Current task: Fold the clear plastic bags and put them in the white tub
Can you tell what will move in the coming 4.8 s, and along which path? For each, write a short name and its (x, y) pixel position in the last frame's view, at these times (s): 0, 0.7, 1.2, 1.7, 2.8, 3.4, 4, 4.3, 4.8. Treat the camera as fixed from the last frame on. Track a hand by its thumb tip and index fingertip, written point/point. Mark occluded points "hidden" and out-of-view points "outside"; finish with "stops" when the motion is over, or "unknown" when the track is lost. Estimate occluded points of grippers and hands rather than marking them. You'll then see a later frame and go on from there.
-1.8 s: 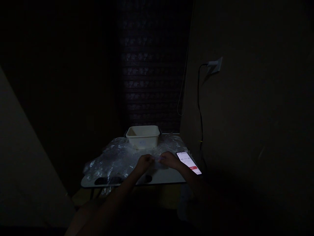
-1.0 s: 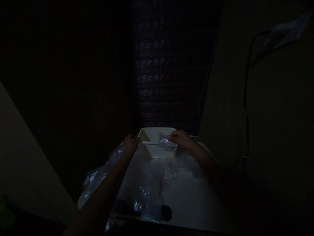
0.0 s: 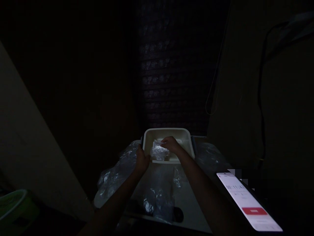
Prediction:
clear plastic bag: (179, 177) (179, 177) (179, 177) (179, 177) (179, 177) (184, 181) (184, 179) (185, 169) (185, 184)
left hand: (148, 156)/(141, 144) (148, 153)/(141, 144) (149, 141)/(148, 144) (148, 146)/(147, 143) (171, 169)/(171, 168) (160, 168)/(160, 163) (165, 166)/(164, 157) (174, 164)/(169, 152) (171, 159)/(169, 161)
right hand: (161, 145)/(160, 145) (161, 146)/(160, 142) (168, 143)/(174, 149) (181, 142)/(177, 141) (203, 178)/(208, 173) (177, 172)/(173, 165) (182, 153)/(179, 156) (185, 152)/(178, 156) (180, 163)/(179, 162)

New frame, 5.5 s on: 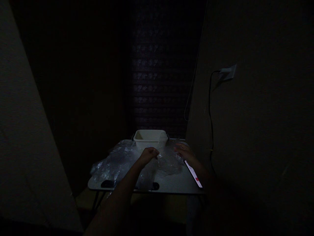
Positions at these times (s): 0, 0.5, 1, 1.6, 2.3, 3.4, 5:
clear plastic bag: (169, 161) (169, 162) (169, 158) (167, 160) (160, 162) (167, 155) (174, 172)
left hand: (159, 153)/(158, 155) (158, 154)/(156, 154) (152, 150)/(150, 146) (152, 148)/(151, 149) (147, 148)/(150, 147) (157, 149)/(157, 146) unknown
right hand: (175, 148)/(174, 145) (182, 151)/(181, 150) (184, 150)/(184, 147) (180, 157)/(180, 153) (168, 169)/(166, 153) (176, 149)/(175, 152) (191, 172)/(185, 174)

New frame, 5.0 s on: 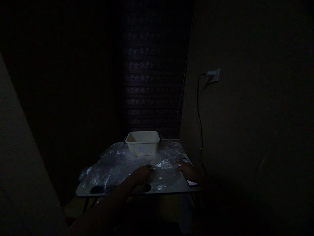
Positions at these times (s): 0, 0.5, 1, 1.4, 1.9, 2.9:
right hand: (182, 171)/(176, 173) (182, 172)/(174, 168) (175, 160)/(172, 159) (175, 158)/(172, 156) (177, 157)/(172, 154) (181, 158)/(179, 159)

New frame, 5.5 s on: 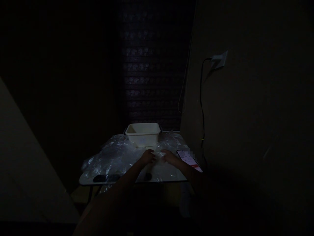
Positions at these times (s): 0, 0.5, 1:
left hand: (153, 156)/(155, 152) (154, 167)/(152, 164) (157, 173)/(153, 167)

